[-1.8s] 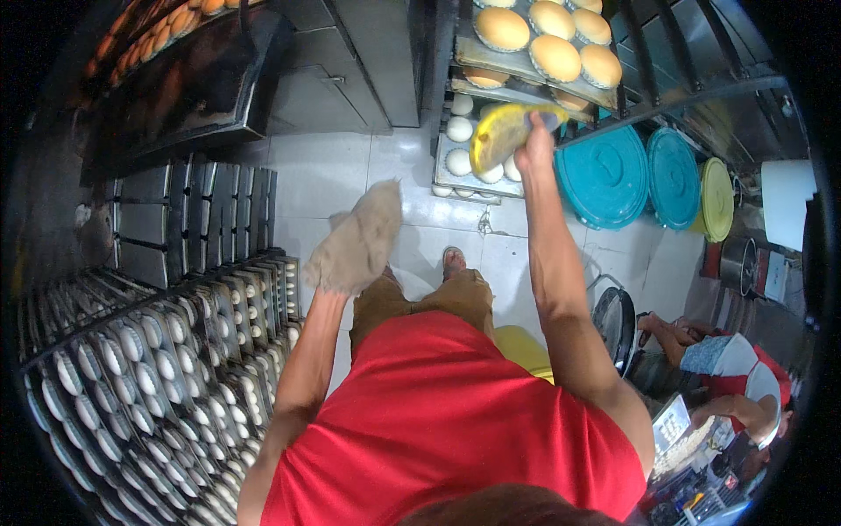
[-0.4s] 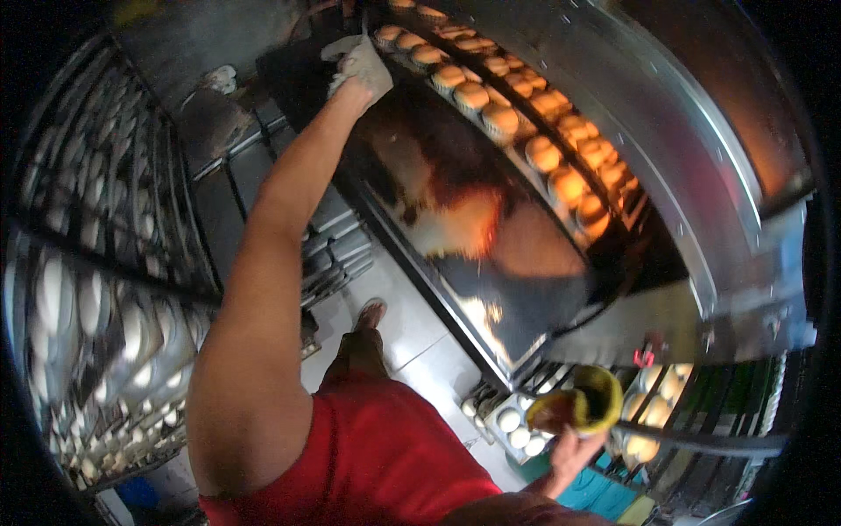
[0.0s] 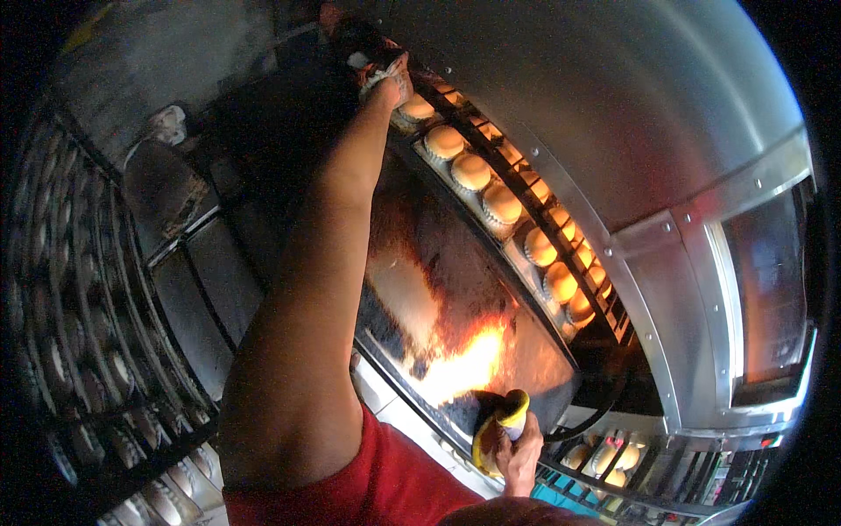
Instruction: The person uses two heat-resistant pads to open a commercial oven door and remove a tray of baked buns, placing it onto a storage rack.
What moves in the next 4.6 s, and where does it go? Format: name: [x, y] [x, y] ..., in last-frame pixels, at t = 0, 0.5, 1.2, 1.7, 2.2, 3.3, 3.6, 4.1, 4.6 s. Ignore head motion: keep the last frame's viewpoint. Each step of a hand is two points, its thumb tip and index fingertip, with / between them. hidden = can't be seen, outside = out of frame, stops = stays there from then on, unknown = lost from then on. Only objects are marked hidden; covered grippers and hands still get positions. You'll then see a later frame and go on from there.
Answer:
gray-beige cloth pad: [384, 79] [404, 106] [335, 266] [322, 459] outside outside outside [558, 501] [530, 525]
yellow-edged pot holder: [499, 431] [451, 212] [511, 370] [496, 499] outside outside outside outside outside
worn rimmed tray of baked buns: hidden [408, 66] [487, 234] [464, 420] outside outside outside [613, 485] [641, 457]
left hand: [412, 77]/[403, 79] [419, 111]/[414, 108] [403, 261]/[392, 232] [332, 445]/[340, 421] outside outside outside [566, 510]/[567, 495] outside/[542, 515]
right hand: [501, 429]/[518, 410] [485, 169]/[467, 168] [538, 341]/[535, 329] [512, 489]/[513, 477] outside outside outside outside/[580, 525] outside

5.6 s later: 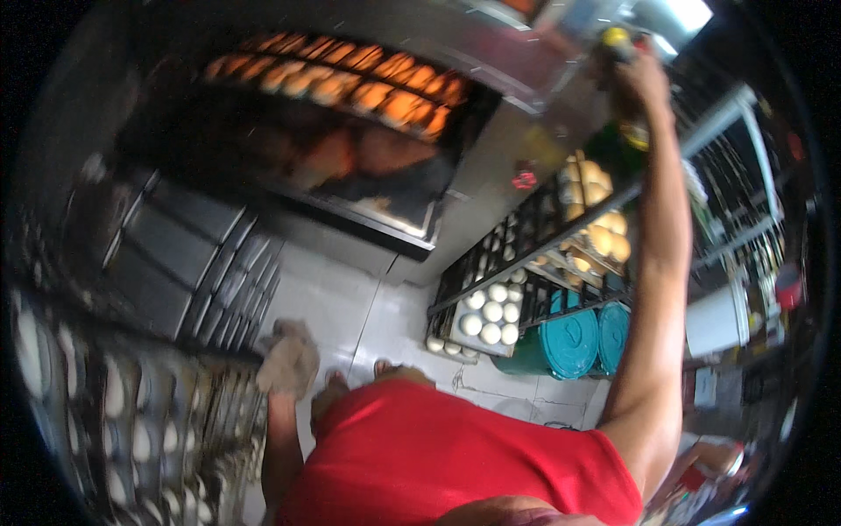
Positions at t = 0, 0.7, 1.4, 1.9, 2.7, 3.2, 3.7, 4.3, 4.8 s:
gray-beige cloth pad: [288, 358] [288, 180] [311, 180] [298, 178] stops
yellow-edged pot holder: [623, 82] [391, 228] [398, 221] [393, 217] [389, 217] [391, 217] [387, 218] stops
left hand: [306, 353]/[298, 330] [314, 177]/[310, 164] [326, 174]/[325, 156] [316, 173]/[314, 154] [319, 176]/[316, 158] [319, 177]/[321, 159] [319, 177]/[316, 160] [322, 183]/[324, 158] [323, 182]/[324, 161]
right hand: [612, 59]/[627, 48] [372, 249]/[363, 201] [378, 241]/[360, 206] [370, 237]/[356, 206] [369, 238]/[357, 199] [370, 237]/[359, 207] [367, 237]/[359, 197] [370, 238]/[359, 201] [371, 239]/[358, 204]

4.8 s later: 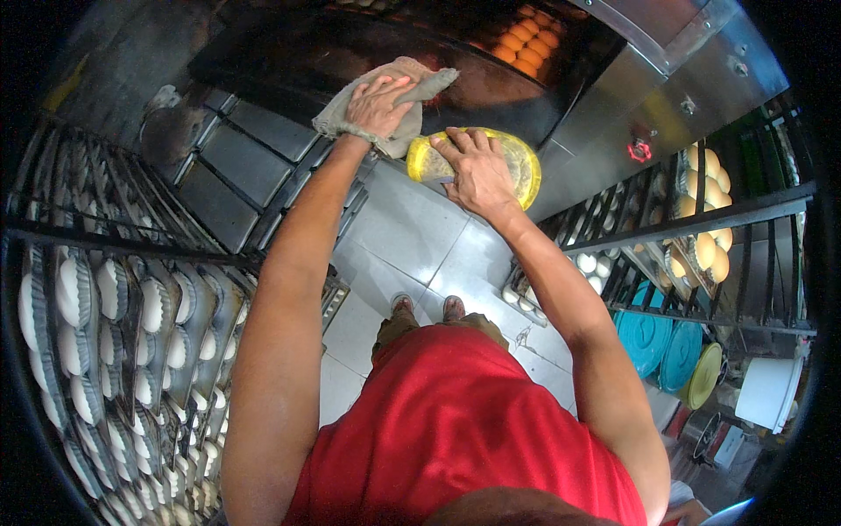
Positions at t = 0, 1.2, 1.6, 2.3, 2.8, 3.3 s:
gray-beige cloth pad: [384, 105] [374, 102] [377, 103] [371, 101] [375, 102] [387, 185]
yellow-edged pot holder: [473, 167] [469, 163] [508, 218] [691, 302] [649, 304] [503, 204]
left hand: [409, 108]/[412, 85] [399, 103]/[400, 79] [390, 99]/[394, 77] [386, 98]/[389, 75] [397, 104]/[397, 80] [394, 189]/[397, 176]
right hand: [451, 180]/[440, 139] [445, 185]/[434, 145] [487, 231]/[492, 199] [683, 288]/[695, 271] [650, 291]/[651, 279] [503, 206]/[511, 186]

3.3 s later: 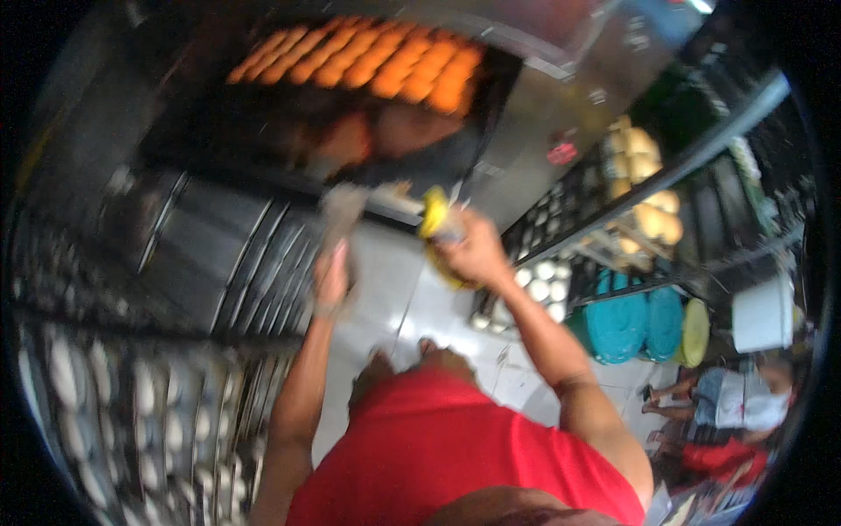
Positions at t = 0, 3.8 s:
gray-beige cloth pad: [338, 243] [371, 69]
yellow-edged pot holder: [444, 237] [685, 102]
left hand: [344, 247]/[345, 234] [390, 60]/[381, 53]
right hand: [444, 239]/[448, 219] [684, 84]/[698, 73]

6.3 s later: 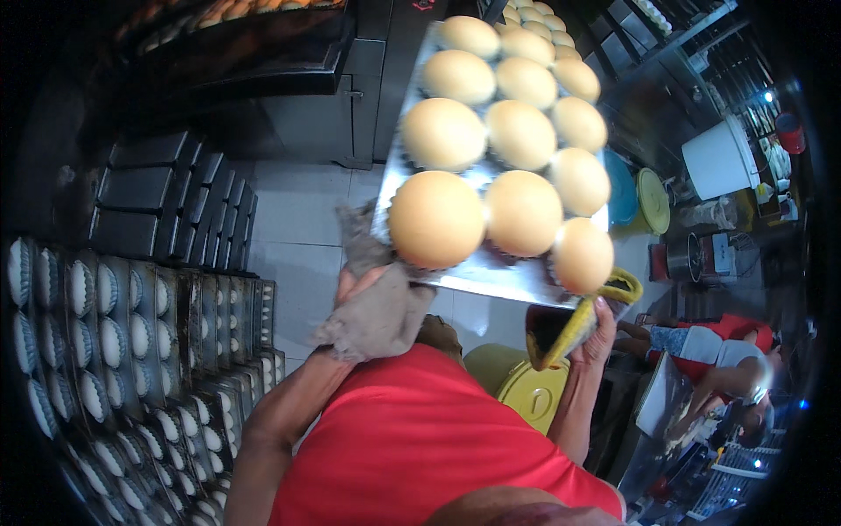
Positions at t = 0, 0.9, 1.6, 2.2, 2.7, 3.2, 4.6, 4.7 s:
gray-beige cloth pad: [374, 300] [513, 113] [493, 78] [178, 28] [191, 17] [175, 54] [305, 290] [337, 280]
yellow-edged pot holder: [576, 322] [611, 178] [528, 179] [347, 35] [266, 13] [280, 21] [594, 309] [612, 315]
shiny metal tray of baked buns: [510, 155] [562, 61] [551, 16] [551, 16] [551, 16] [551, 16] hidden hidden
shiny metal tray of baked buns: hidden hidden hidden [236, 9] [245, 17] [224, 3] [472, 105] [507, 99]
left hand: [409, 296]/[410, 280] [542, 120]/[533, 120] [515, 82]/[503, 64] [188, 25]/[182, 30] [202, 7]/[200, 8] [190, 32]/[180, 41] [337, 277]/[341, 244] [345, 264]/[358, 235]
right hand: [596, 301]/[595, 285] [638, 160]/[627, 154] [550, 160]/[533, 157] [352, 25]/[355, 31] outside outside/[280, 1] [627, 280]/[619, 260] [641, 287]/[633, 267]

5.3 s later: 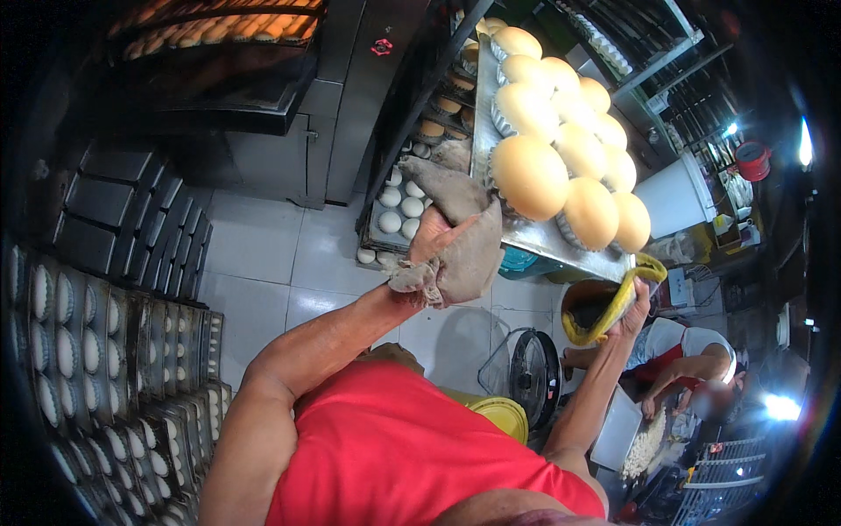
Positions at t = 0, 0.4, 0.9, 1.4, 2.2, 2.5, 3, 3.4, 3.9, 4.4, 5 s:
gray-beige cloth pad: [456, 237] [470, 138] [449, 95] [173, 106] [156, 45] [148, 50] [152, 62] [110, 86] [117, 143] [137, 281] [334, 286]
yellow-edged pot holder: [607, 305] [593, 220] [540, 117] [497, 94] [232, 78] [190, 50] [176, 49] [219, 59] [267, 93] [370, 230] [577, 356]
shiny metal tray of baked buns: [559, 145] [551, 98] [529, 50] [535, 45] [535, 45] [535, 45] [535, 45] [535, 45] [535, 45] [535, 45] hidden
shiny metal tray of baked buns: hidden hidden hidden hidden [138, 38] [129, 41] [143, 32] [161, 34] [181, 58] [246, 129] [502, 164]
left hand: [478, 208]/[486, 203] [513, 142]/[495, 119] [475, 96]/[468, 87] [197, 71]/[193, 53] [157, 30]/[162, 28] [152, 34]/[158, 29] [151, 58]/[149, 63] [131, 63]/[120, 71] [141, 106]/[133, 103] [177, 235]/[152, 216] [378, 293]/[379, 288]
right hand: [638, 277]/[630, 268] [622, 195]/[615, 188] [564, 99]/[558, 96] [521, 67]/[507, 65] [228, 74]/[238, 70] [192, 27]/[195, 36] [176, 32]/[176, 31] [219, 38]/[218, 40] [262, 76]/[264, 80] [360, 209]/[357, 210] [603, 328]/[603, 299]

